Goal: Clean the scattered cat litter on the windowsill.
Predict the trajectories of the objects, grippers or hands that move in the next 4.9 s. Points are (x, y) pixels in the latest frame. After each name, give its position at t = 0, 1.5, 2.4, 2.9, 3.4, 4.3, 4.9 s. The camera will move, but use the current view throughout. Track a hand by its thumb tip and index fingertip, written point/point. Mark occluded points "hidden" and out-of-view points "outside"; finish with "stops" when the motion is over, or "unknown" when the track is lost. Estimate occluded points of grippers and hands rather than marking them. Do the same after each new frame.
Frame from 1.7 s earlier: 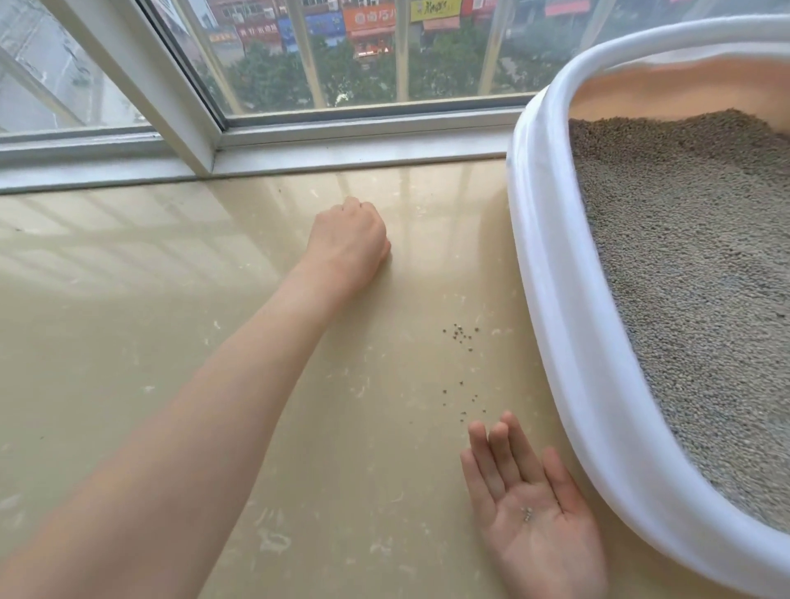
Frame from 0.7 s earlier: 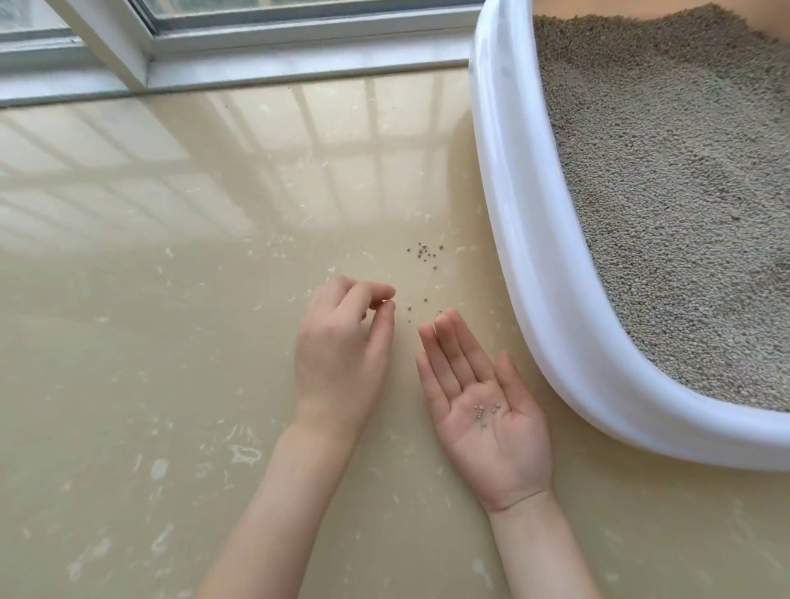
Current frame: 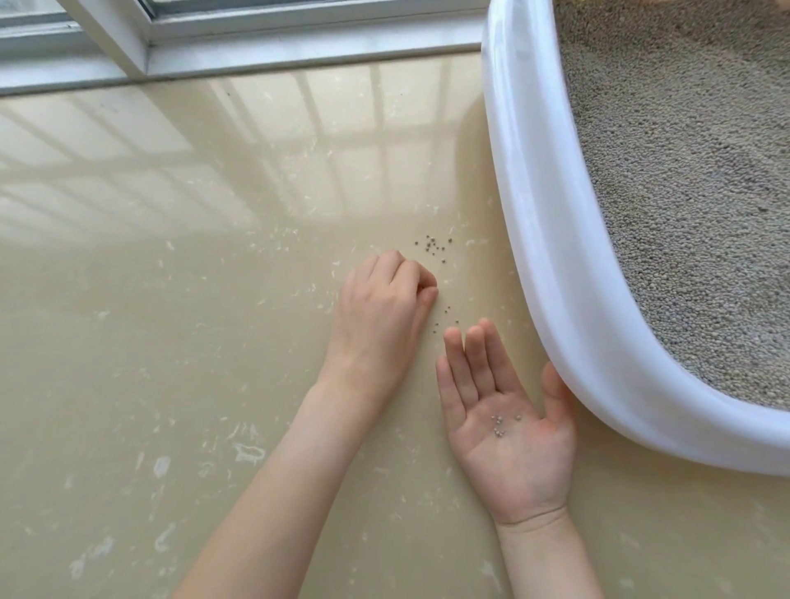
gray cat litter granules: (500, 425) (511, 450) (510, 450) (510, 450) (506, 445) (511, 442) (513, 441)
left hand: (424, 285)/(419, 291) (410, 313)/(409, 321) (430, 320)/(428, 329) (443, 310)/(442, 320) (446, 330)/(443, 332) (424, 307)/(428, 304) (441, 298)/(432, 305)
right hand: (508, 354)/(441, 324) (496, 378)/(445, 347) (496, 378)/(443, 347) (496, 378)/(444, 347) (487, 379)/(439, 351) (494, 377)/(446, 347) (505, 374)/(452, 343)

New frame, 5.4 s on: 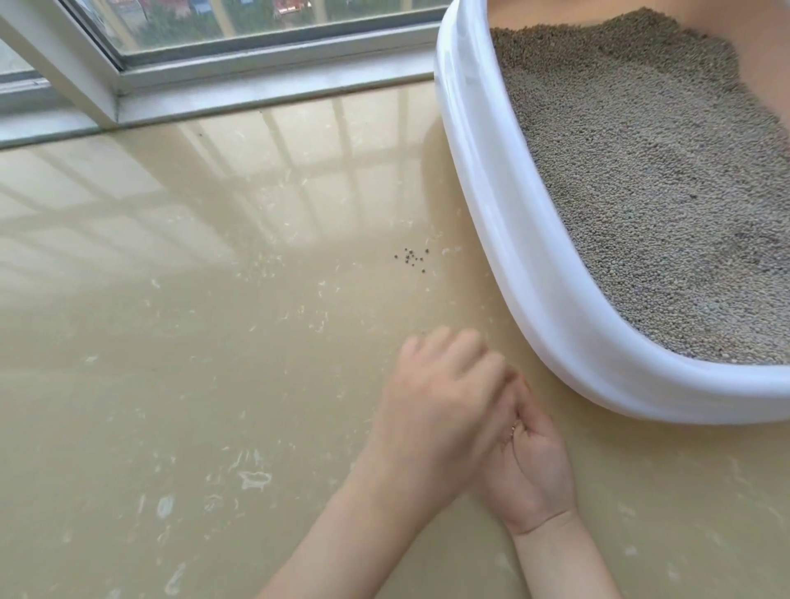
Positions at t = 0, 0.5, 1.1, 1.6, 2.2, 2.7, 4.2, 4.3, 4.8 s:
left hand: (502, 374)/(494, 380) (392, 254)/(395, 257) (402, 232)/(398, 241) (397, 241)/(396, 240) (406, 267)/(408, 257) (484, 394)/(484, 413) (399, 251)/(401, 263) (398, 249)/(394, 267) (426, 263)/(421, 271)

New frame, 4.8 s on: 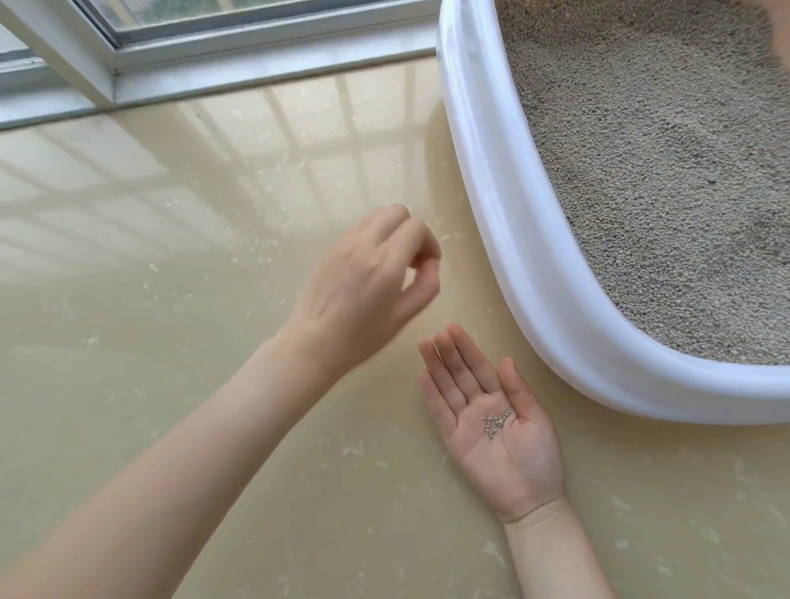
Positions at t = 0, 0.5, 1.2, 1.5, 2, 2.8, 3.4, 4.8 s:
left hand: (420, 250)/(415, 259) (488, 368)/(489, 370) (413, 253)/(411, 262) (426, 243)/(414, 254) (496, 359)/(484, 364) (413, 240)/(404, 249) (413, 233)/(404, 242) (416, 235)/(408, 244)
right hand: (474, 356)/(425, 337) (463, 360)/(418, 347) (474, 360)/(425, 340) (468, 361)/(420, 345) (474, 363)/(436, 349) (475, 357)/(424, 338) stops

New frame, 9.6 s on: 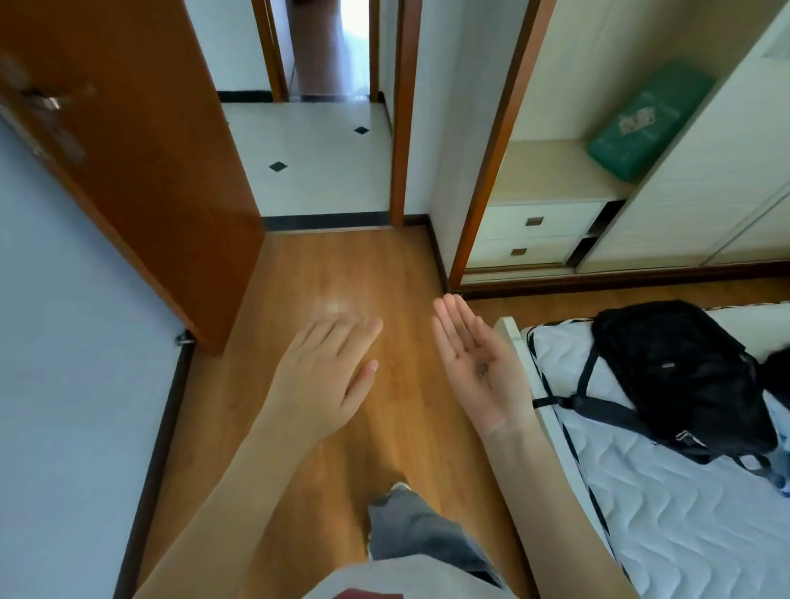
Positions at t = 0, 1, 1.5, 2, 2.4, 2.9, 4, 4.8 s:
gray cat litter granules: (481, 368) (525, 141) (645, 126) (740, 134) outside outside outside hidden
left hand: (371, 359)/(373, 327) (496, 111)/(505, 119) (621, 99)/(627, 106) (725, 104)/(731, 112) outside outside outside outside
right hand: (471, 324)/(451, 307) (547, 123)/(532, 110) (671, 113)/(664, 98) (764, 125)/(764, 112) outside outside outside unknown

